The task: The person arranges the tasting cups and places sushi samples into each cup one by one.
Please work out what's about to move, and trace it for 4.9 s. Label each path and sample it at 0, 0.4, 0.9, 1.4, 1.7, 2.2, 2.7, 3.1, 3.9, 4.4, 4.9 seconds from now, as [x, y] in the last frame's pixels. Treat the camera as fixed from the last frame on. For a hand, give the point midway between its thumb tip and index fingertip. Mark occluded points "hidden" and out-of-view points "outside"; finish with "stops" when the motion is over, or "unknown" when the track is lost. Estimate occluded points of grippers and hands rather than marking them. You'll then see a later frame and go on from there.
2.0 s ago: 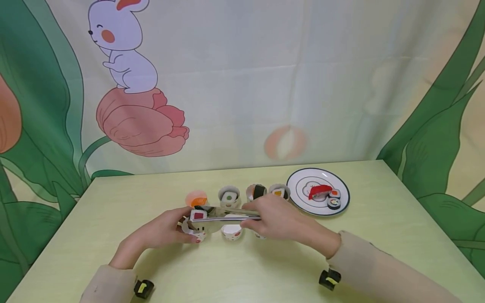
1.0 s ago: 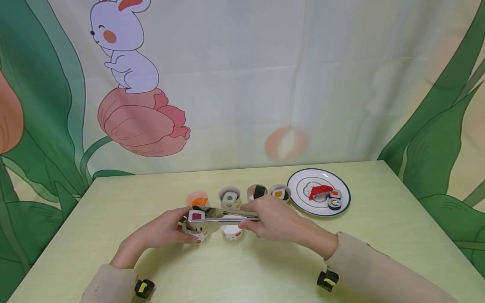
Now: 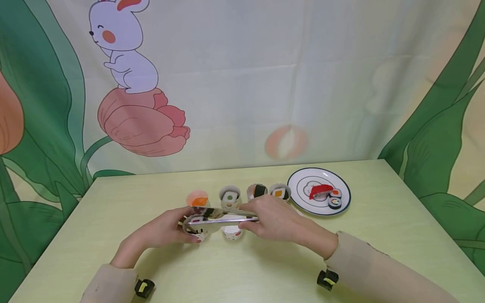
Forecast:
metal tongs: [224, 217] [224, 216] [229, 212] [241, 209] [246, 207] [259, 198] [273, 196] [286, 196] [312, 191] [326, 189] [341, 189]
left hand: [200, 219] [199, 221] [200, 218] [202, 218] [203, 218] [205, 218] [209, 216] [214, 214] [224, 214] [229, 213] [232, 213]
right hand: [236, 216] [235, 215] [241, 214] [249, 209] [253, 206] [264, 202] [276, 197] [286, 197] [308, 193] [321, 192] [334, 193]

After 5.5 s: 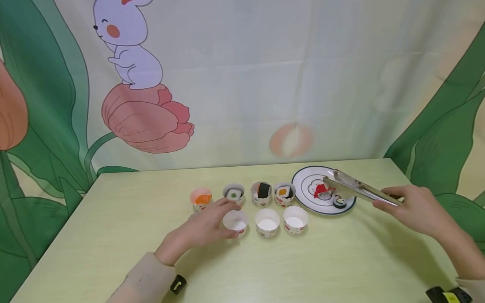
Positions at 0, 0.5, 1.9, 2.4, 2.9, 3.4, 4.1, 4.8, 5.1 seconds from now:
metal tongs: [364, 189] [369, 198] [366, 198] [367, 194] [339, 193] [309, 198] [291, 203] [279, 209] [274, 210]
round sushi roll with multicolor center: [339, 202] [339, 202] [338, 201] [336, 192] [308, 192] [279, 198] [261, 204] [248, 211] [245, 213]
right hand: [355, 192] [361, 198] [359, 201] [359, 196] [334, 196] [307, 201] [292, 204] [280, 208] [277, 209]

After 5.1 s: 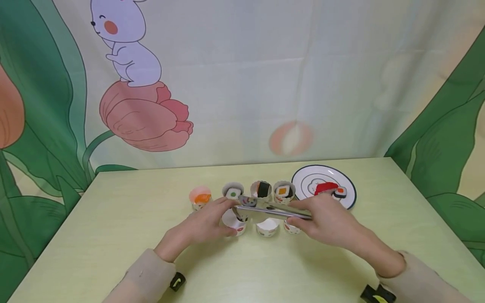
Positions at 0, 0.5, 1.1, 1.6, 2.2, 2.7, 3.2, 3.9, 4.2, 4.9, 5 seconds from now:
metal tongs: [274, 210] [268, 212] [267, 213] [268, 213] [279, 209] [289, 205] [300, 202] [319, 199] [325, 196] [339, 191] [341, 190]
round sushi roll with multicolor center: [244, 212] [240, 215] [237, 222] [236, 225] [236, 225] [236, 225] [236, 225] hidden hidden hidden hidden
left hand: [235, 211] [234, 212] [234, 211] [233, 211] [235, 212] [237, 211] [243, 209] [249, 209] [252, 209] [256, 210] [256, 210]
right hand: [277, 208] [273, 210] [271, 212] [272, 211] [280, 208] [290, 205] [299, 204] [314, 200] [319, 197] [333, 194] [336, 193]

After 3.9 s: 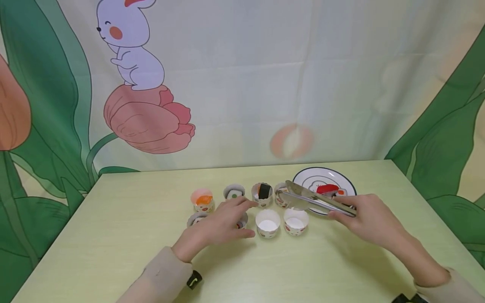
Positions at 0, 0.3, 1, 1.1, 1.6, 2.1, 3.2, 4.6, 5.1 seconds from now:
metal tongs: [320, 200] [325, 197] [339, 193] [342, 192] [357, 192] [368, 193] [369, 196] [374, 194] [369, 193]
left hand: [250, 210] [253, 211] [257, 212] [257, 212] [258, 211] [258, 212] [261, 212] stops
right hand: [314, 202] [320, 199] [334, 196] [336, 195] [349, 195] [358, 195] [359, 198] [364, 195] [359, 195]

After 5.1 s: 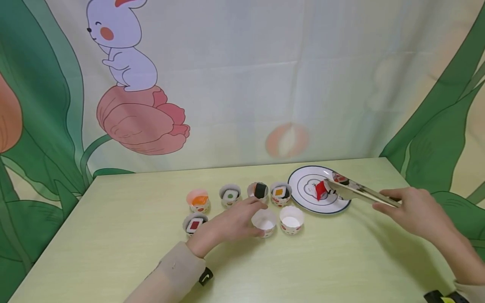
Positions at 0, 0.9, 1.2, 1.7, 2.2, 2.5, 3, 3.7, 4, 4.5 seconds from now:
metal tongs: [364, 191] [349, 195] [344, 195] [336, 197] [329, 200] [322, 202] [313, 206] [305, 212] [303, 213] [299, 215]
small sushi with orange-red center: [334, 189] [317, 191] [312, 192] [306, 194] [298, 198] [291, 200] [281, 204] [271, 211] [270, 212] [265, 216]
right hand: [354, 193] [342, 195] [338, 196] [331, 198] [326, 202] [321, 204] [310, 207] [302, 212] [301, 213] [298, 215]

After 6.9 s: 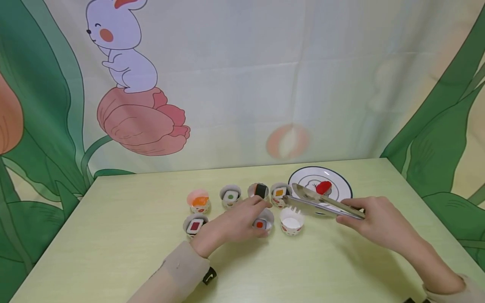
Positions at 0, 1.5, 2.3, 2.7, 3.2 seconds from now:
metal tongs: [327, 203] [343, 193] [350, 192] [355, 193] [357, 193]
left hand: [262, 211] [275, 210] unknown
right hand: [321, 205] [336, 197] [343, 195] [347, 195] [350, 195]

